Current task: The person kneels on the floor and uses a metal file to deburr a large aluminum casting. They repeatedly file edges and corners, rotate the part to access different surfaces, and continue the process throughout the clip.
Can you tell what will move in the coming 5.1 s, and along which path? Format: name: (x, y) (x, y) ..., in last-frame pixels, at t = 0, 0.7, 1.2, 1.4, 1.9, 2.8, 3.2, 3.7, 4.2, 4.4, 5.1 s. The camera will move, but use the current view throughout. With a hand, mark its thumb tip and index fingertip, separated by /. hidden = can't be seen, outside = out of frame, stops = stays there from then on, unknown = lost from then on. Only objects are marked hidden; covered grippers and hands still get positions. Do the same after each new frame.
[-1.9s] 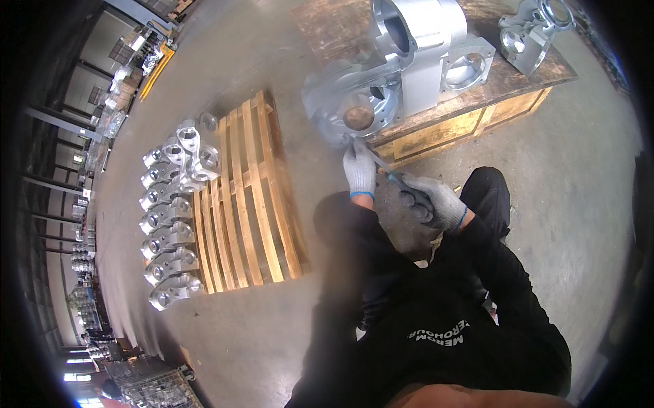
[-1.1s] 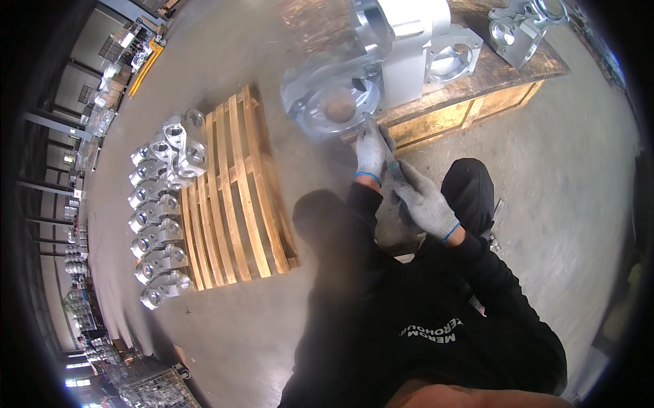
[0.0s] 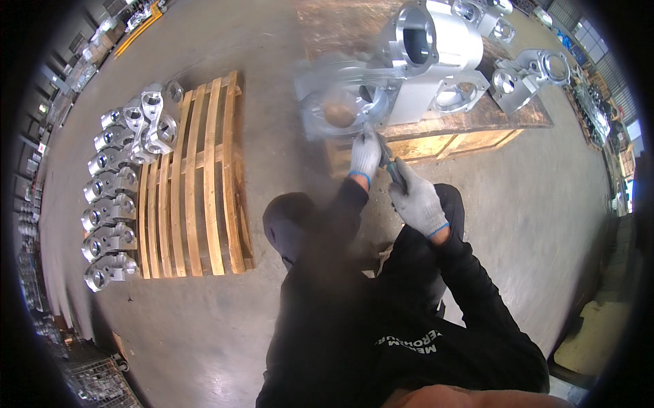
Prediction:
large aluminum casting: (393, 76) (393, 76) (393, 76) (393, 76) (393, 76) (421, 79) (405, 75) (380, 64) (382, 62) stops
metal file with teal and black handle: (386, 155) (389, 134) (391, 126) (388, 127) (390, 123) (382, 177) (369, 182) (336, 143) (335, 141) (338, 136) (337, 130)
left hand: (363, 120)/(377, 139) (359, 120)/(374, 137) (364, 117)/(376, 127) (354, 119)/(372, 130) (366, 119)/(378, 131) (418, 26)/(394, 14) outside outside stops
right hand: (394, 182)/(398, 153) (403, 141)/(394, 130) (410, 130)/(405, 125) (408, 132)/(399, 124) (413, 130)/(408, 125) (392, 199)/(397, 181) (381, 203)/(377, 207) (334, 156)/(327, 164) (334, 155)/(329, 161) (337, 147)/(333, 153) (335, 137)/(328, 146)

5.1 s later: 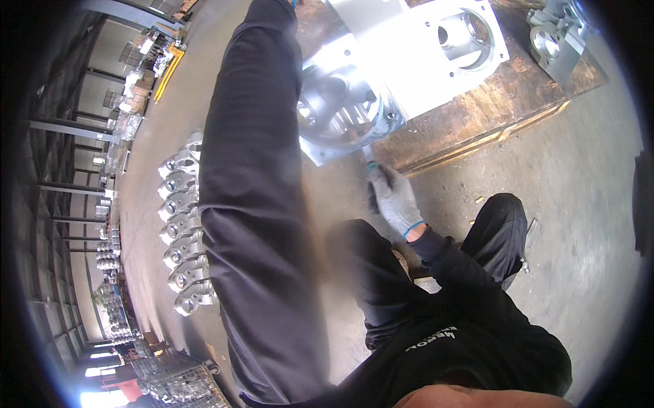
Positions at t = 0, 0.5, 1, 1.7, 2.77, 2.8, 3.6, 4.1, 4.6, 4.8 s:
large aluminum casting: (393, 59) (394, 60) (392, 56) (394, 53) (407, 63) (406, 62) (379, 57) (382, 73) stops
metal file with teal and black handle: (369, 157) (372, 151) (369, 158) (376, 155) (537, 65) (541, 75) (512, 86) (488, 117) (511, 127) (532, 65)
left hand: outside outside outside outside outside outside outside/(293, 2) outside/(287, 1) outside/(296, 0) outside
right hand: (367, 168)/(364, 175) (380, 158)/(380, 172) (376, 159)/(375, 173) (373, 168)/(369, 174) (512, 71)/(508, 66) (513, 80)/(511, 75) (482, 107)/(487, 98) (458, 149)/(466, 137) (490, 170)/(507, 142) (519, 135)/(538, 89)

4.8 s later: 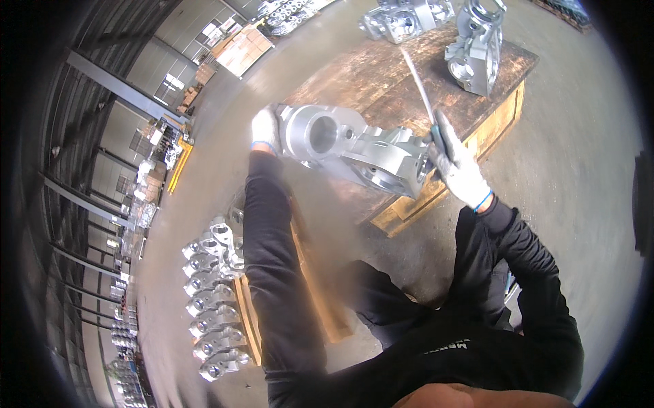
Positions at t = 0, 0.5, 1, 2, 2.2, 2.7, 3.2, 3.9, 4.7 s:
large aluminum casting: (349, 148) (351, 147) (350, 146) (348, 151) (350, 149) (350, 152) (349, 146) (344, 155) (337, 189)
metal file with teal and black handle: (425, 100) (303, 101) (289, 101) (270, 120) (267, 117) (261, 109) (254, 101) (305, 105) (246, 192)
left hand: (272, 102)/(286, 103) (268, 122)/(279, 125) (270, 121)/(284, 123) (290, 143)/(295, 137) (295, 141)/(299, 135) (294, 141)/(292, 135) (278, 142)/(291, 138) (257, 141)/(271, 147) (249, 200)/(249, 202)
right hand: (433, 150)/(437, 113) (332, 96)/(315, 88) (301, 102)/(295, 96) (290, 118)/(294, 106) unknown

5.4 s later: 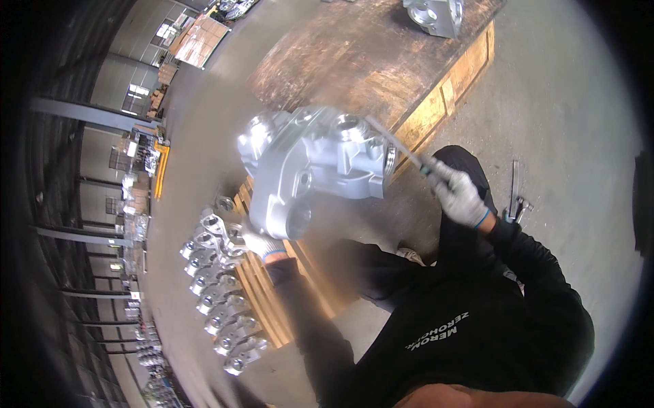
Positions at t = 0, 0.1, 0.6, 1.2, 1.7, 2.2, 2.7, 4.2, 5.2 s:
large aluminum casting: (310, 163) (307, 170) (316, 179) (317, 180) (312, 183) (311, 185) (309, 184) (310, 190) (310, 190)
metal file with teal and black handle: (403, 149) (399, 160) (378, 149) (387, 160) (383, 150) (388, 149) (394, 147) (416, 153) (414, 154)
left hand: (243, 214)/(253, 202) (251, 226)/(261, 213) (280, 244)/(279, 232) (278, 243)/(279, 232) (275, 245)/(282, 235) (280, 242)/(285, 232) (278, 246)/(276, 237) (273, 250)/(276, 237) (279, 248)/(276, 239)
right hand: (436, 182)/(427, 163) (426, 195)/(417, 171) (416, 203)/(402, 170) (414, 201)/(403, 167) (420, 199)/(407, 166) (415, 186)/(402, 155) (417, 182)/(405, 159) (458, 175)/(443, 161) (460, 174)/(435, 156)

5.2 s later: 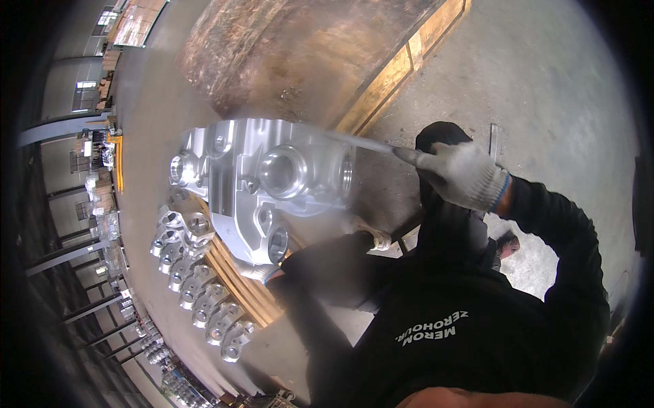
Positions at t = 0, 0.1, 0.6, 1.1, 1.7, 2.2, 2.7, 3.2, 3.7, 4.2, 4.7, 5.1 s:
large aluminum casting: (257, 178) (258, 179) (257, 176) (258, 172) (258, 171) (256, 171) (264, 160) (268, 152) (265, 149) (259, 162) stops
metal file with teal and black handle: (374, 146) (390, 151) (346, 137) (381, 147) (361, 147) (370, 164) (357, 141) (235, 127) (173, 138) (172, 162) (172, 179) (175, 179)
left hand: (236, 253)/(232, 240) (234, 254)/(230, 241) (236, 251)/(232, 241) (237, 247)/(233, 240) (234, 250)/(234, 236) (230, 251)/(231, 236) (233, 247)/(235, 231) (243, 237)/(246, 225) (255, 236)/(259, 226) (254, 238)/(260, 232) (254, 238)/(261, 236) (256, 230)/(262, 231)
right hand: (436, 170)/(404, 149) (434, 171)/(403, 148) (412, 165)/(383, 150) (424, 169)/(397, 147) (387, 180)/(374, 155) (382, 189)/(376, 164) (387, 182)/(376, 154) (307, 131)/(242, 94) (166, 130)/(165, 122) (160, 155)/(166, 145) (166, 179)/(168, 169) (167, 173)/(167, 165)

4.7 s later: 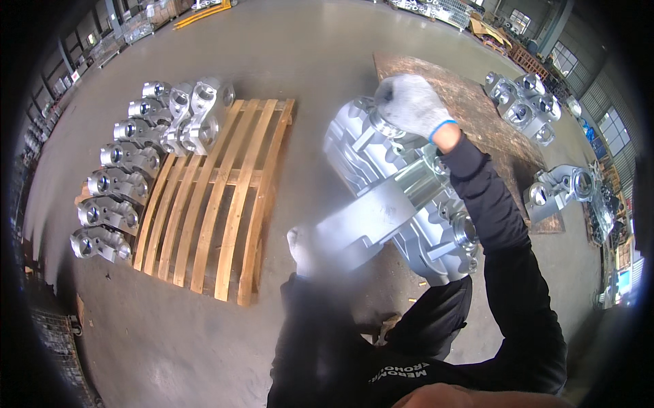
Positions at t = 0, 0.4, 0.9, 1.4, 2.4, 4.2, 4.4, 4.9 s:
metal file with teal and black handle: (370, 110) (368, 112) (367, 121) (371, 127) hidden (388, 106) (398, 106) (392, 114)
left hand: (300, 221)/(302, 226) (306, 217)/(306, 224) (307, 218)/(306, 224) (306, 221)/(307, 226) (307, 219)/(309, 225) (293, 218)/(300, 211) (294, 217)/(298, 212) (300, 220)/(305, 213)
right hand: (374, 105)/(377, 102) (381, 105)/(383, 102) (367, 99)/(377, 96) (381, 113)/(378, 108) (360, 120)/(360, 119) (400, 100)/(404, 100) (412, 104)/(415, 104) (407, 109)/(412, 109)

